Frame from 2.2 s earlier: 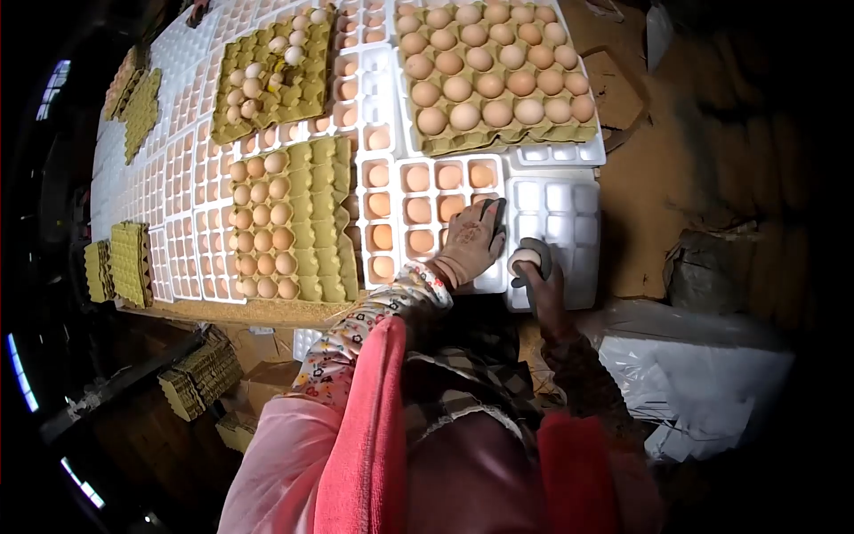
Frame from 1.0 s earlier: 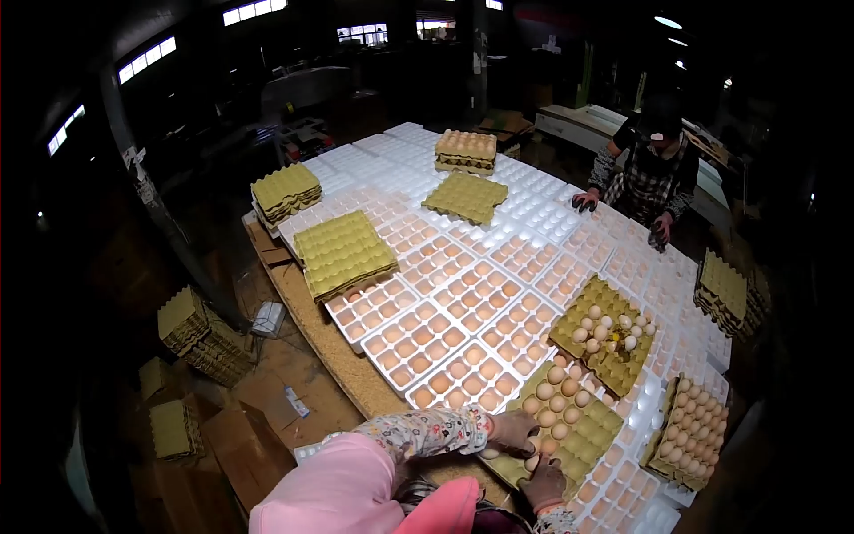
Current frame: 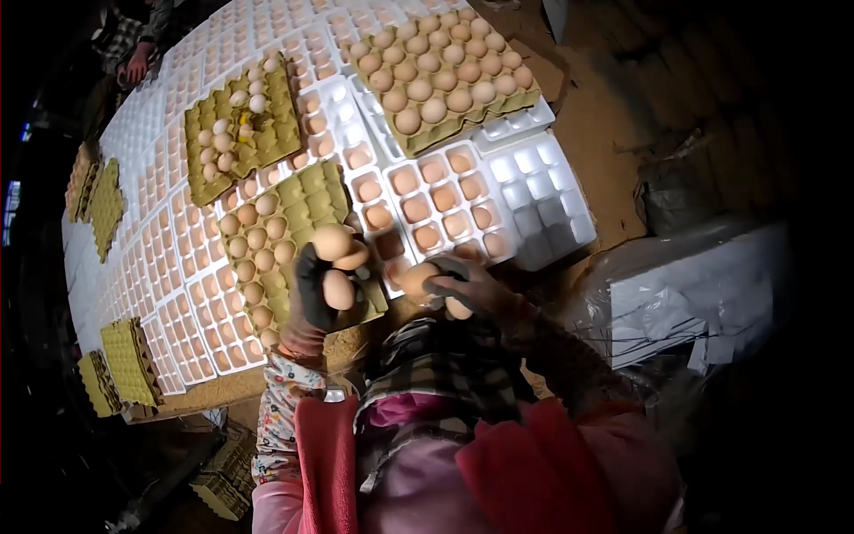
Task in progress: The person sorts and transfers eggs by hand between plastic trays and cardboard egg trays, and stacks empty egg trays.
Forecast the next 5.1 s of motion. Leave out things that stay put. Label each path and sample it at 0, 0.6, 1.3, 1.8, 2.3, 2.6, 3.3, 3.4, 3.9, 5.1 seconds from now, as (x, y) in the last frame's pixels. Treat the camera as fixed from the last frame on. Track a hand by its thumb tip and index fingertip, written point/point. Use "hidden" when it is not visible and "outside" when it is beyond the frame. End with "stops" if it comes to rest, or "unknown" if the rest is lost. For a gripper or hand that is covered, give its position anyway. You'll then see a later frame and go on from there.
handful of brown eggs: (339, 262) (531, 146) hidden hidden hidden hidden hidden hidden hidden hidden
handful of brown eggs: (434, 287) (576, 149) hidden hidden hidden hidden hidden hidden hidden hidden
handful of brown eggs: hidden hidden (252, 244) (248, 229) (236, 201) (190, 247) (531, 241) (535, 230) (538, 201) hidden
handful of brown eggs: hidden hidden hidden (283, 229) (275, 211) (272, 191) (569, 240) (573, 234) (567, 192) hidden
left hand: (349, 256)/(357, 242) (547, 147)/(536, 124) (272, 272)/(266, 247) (256, 238)/(257, 238) (250, 223)/(242, 199) (178, 258)/(196, 230) (515, 259)/(521, 231) (531, 247)/(542, 219) (553, 219)/(547, 191) (228, 300)/(232, 304)
right hand: (434, 278)/(425, 268) (574, 135)/(569, 129) (373, 221)/(361, 192) (272, 233)/(276, 224) (263, 200)/(264, 197) (278, 217)/(265, 189) (557, 247)/(561, 231) (574, 239)/(583, 219) (568, 192)/(567, 172) (228, 254)/(239, 238)

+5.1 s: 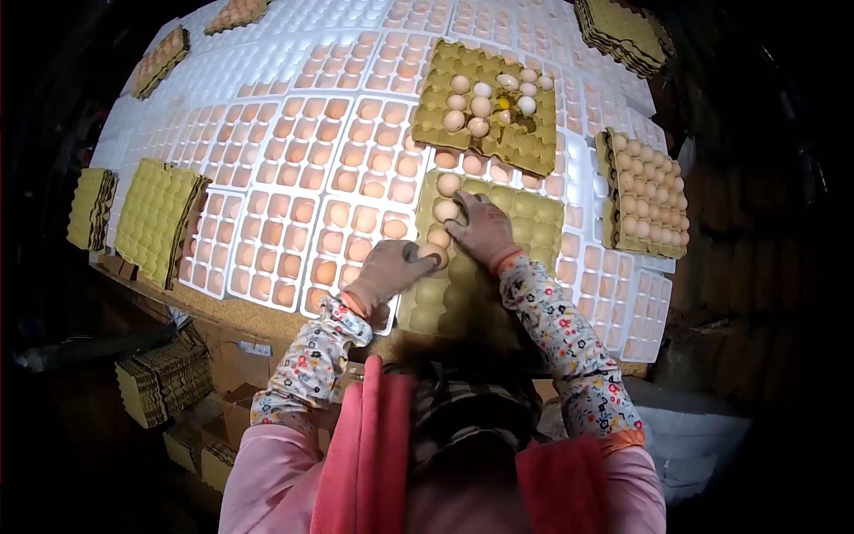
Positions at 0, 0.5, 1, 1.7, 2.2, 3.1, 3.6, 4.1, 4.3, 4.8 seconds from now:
yellow-green cardboard egg tray: (480, 264) (480, 264) (480, 264) (480, 264) (480, 264) (417, 259) (219, 290) (166, 197) (158, 213) (151, 197)
short stack of empty cardboard trays: (157, 222) (157, 222) (157, 222) (157, 222) (157, 222) (157, 222) (157, 222) (157, 222) (145, 229) (137, 210)
handful of brown eggs: (430, 255) (453, 178) (582, 177) hidden hidden hidden hidden hidden hidden hidden
handful of brown eggs: (451, 211) (459, 223) (578, 283) (696, 243) (680, 233) hidden hidden hidden hidden hidden
left hand: (431, 261)/(414, 263) (453, 195)/(457, 163) (578, 198)/(585, 183) (578, 157)/(583, 130) (601, 185)/(597, 167) (484, 354)/(497, 319) (200, 409)/(182, 397) (165, 406)/(149, 402) (128, 361)/(119, 355) (93, 295)/(88, 288)
right hand: (452, 216)/(463, 208) (449, 249)/(454, 221) (577, 297)/(576, 273) (697, 246)/(694, 241) (682, 231)/(679, 226) (599, 284)/(600, 251) (243, 323)/(234, 308) (168, 216)/(177, 210) (160, 241)/(177, 227) (146, 245)/(156, 229)

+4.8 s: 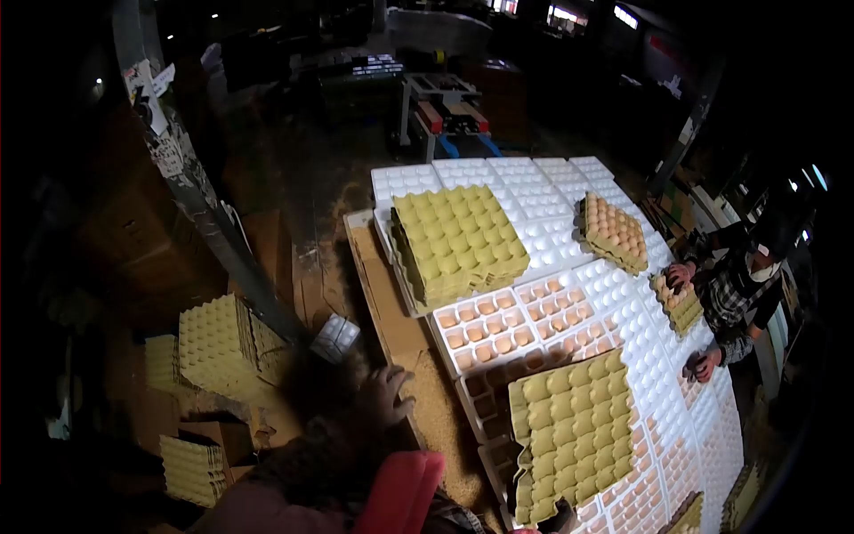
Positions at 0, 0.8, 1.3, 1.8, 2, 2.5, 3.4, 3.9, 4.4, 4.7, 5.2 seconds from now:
yellow-green cardboard egg tray: (574, 433) (501, 197) (444, 206) (440, 191) (441, 209) (451, 219) (487, 280) (535, 387) (546, 383) (504, 390) (231, 329)
short stack of empty cardboard trays: (568, 441) (493, 205) (445, 227) (442, 218) (443, 236) (451, 244) (485, 306) (527, 403) (529, 400) (515, 401) (278, 349)
tall stack of empty cardboard trays: (458, 244) (428, 248) (437, 241) (438, 230) (439, 249) (447, 258) (479, 329) (515, 419) (516, 411) (522, 413) (289, 358)
left hand: (412, 400)/(409, 372) (407, 208)/(415, 212) (381, 209)/(376, 198) (378, 198)/(374, 186) (377, 223)/(374, 210) (396, 259)/(401, 252) (416, 272)/(426, 268) (475, 345)/(483, 342) (492, 361)/(497, 349) (466, 368)/(475, 366) (238, 381)/(244, 375)
right hand: (548, 484)/(557, 474) (556, 208)/(556, 208) (505, 215)/(507, 215) (507, 208)/(507, 206) (498, 220)/(500, 220) (532, 222)/(515, 235) (559, 370)/(542, 368) (584, 472)/(571, 461) (564, 446)/(554, 437) (553, 408)/(541, 403) (326, 337)/(324, 335)

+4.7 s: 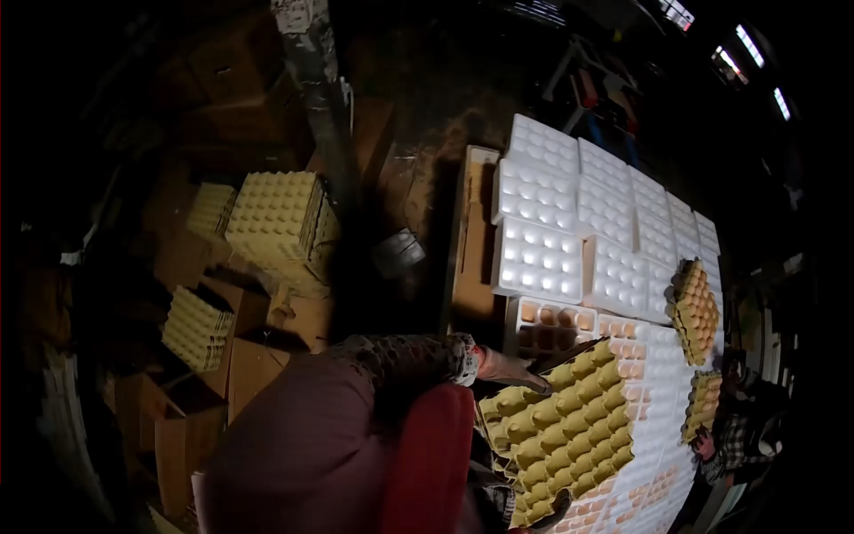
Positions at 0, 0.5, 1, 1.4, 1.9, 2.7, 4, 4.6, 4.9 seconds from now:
yellow-green cardboard egg tray: (560, 430) (299, 229) (252, 158) (259, 177) (271, 210) hidden hidden hidden hidden
short stack of empty cardboard trays: (554, 434) (346, 263) (259, 187) hidden hidden hidden hidden hidden hidden
tall stack of empty cardboard trays: (544, 438) (346, 271) (257, 195) hidden hidden hidden hidden hidden hidden
white foam egg tray: (539, 262) (539, 262) (539, 262) (539, 262) (539, 262) (555, 268) (574, 429) (574, 429) hidden
left hand: (535, 383)/(538, 380) (288, 279)/(296, 272) (224, 205)/(224, 199) (342, 202)/(343, 187) (448, 318)/(455, 289) (540, 209)/(524, 186) outside outside outside
right hand: (575, 454)/(568, 442) (412, 281)/(409, 275) (298, 204)/(308, 209) (409, 319)/(418, 327) (435, 449)/(436, 444) (499, 406)/(497, 395) outside outside unknown

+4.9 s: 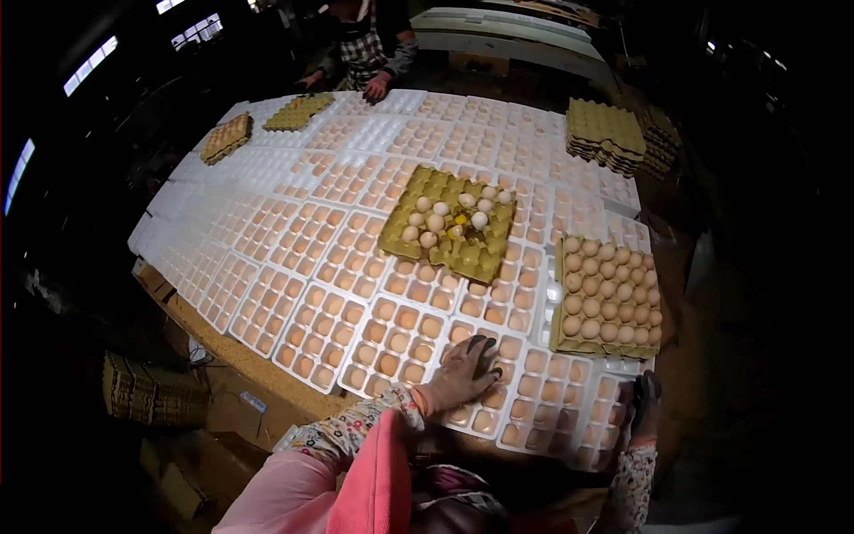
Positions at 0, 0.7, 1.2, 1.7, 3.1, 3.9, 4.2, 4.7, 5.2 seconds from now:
cardboard tray of brown eggs: (607, 296) (622, 288) (570, 321) (437, 357) stops
handful of brown eggs: hidden hidden hidden hidden (478, 363) (562, 272) hidden hidden hidden
handful of brown eggs: hidden hidden hidden hidden (510, 369) (593, 293) hidden hidden hidden
handful of brown eggs: hidden hidden hidden hidden hidden hidden hidden (466, 310) (454, 277)
handful of brown eggs: hidden hidden hidden hidden hidden hidden (514, 342) (505, 346) (508, 319)
left hand: (495, 375)/(490, 339) (595, 283)/(584, 284) (517, 313)/(509, 304) (392, 334)/(381, 323) (479, 378)/(487, 347) (559, 277)/(561, 256) (458, 341)/(462, 313) (477, 304)/(476, 301) (460, 290)/(465, 280)
right hand: (646, 379)/(640, 371) (659, 298)/(654, 287) (623, 374)/(626, 335) (497, 364)/(498, 359) (508, 382)/(519, 356) (591, 286)/(589, 284) (578, 317)/(591, 300) (506, 361)/(518, 328) (510, 321)/(514, 306)

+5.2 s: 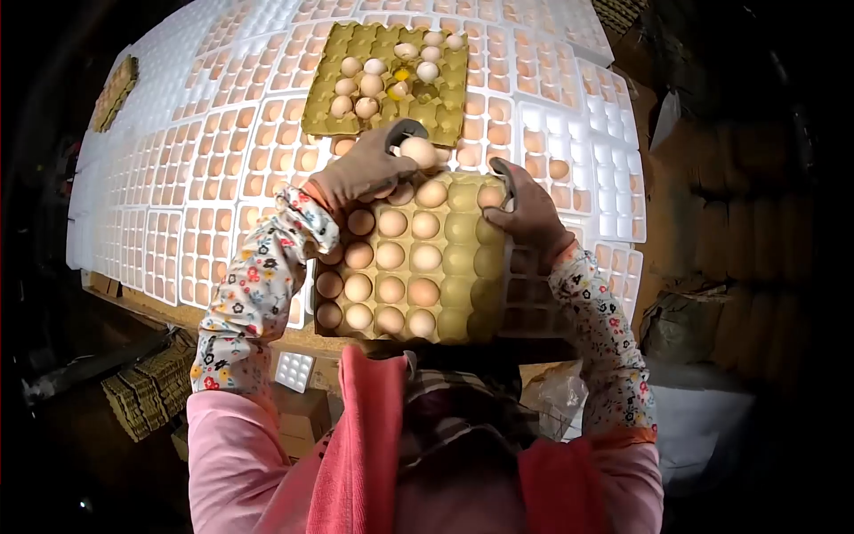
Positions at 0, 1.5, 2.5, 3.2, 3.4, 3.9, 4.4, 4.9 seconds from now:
handful of brown eggs: (414, 155) (541, 99) hidden hidden hidden hidden hidden hidden
handful of brown eggs: (492, 196) (592, 149) hidden hidden hidden hidden hidden hidden
handful of brown eggs: hidden hidden (321, 187) (292, 215) (352, 221) (528, 196) (614, 201) (621, 179)
handful of brown eggs: hidden hidden (424, 194) (404, 197) (395, 210) (616, 255) (639, 213) (631, 195)
left hand: (427, 172)/(430, 155) (550, 102)/(549, 85) (315, 190)/(324, 172) (299, 207)/(319, 195) (349, 238)/(351, 210) (524, 210)/(514, 178) (622, 209)/(622, 194) (624, 194)/(623, 171)
right hand: (497, 200)/(497, 178) (583, 156)/(589, 136) (430, 205)/(429, 168) (394, 216)/(390, 185) (395, 229)/(399, 204) (619, 251)/(607, 246) (637, 212)/(641, 200) (627, 192)/(630, 180)

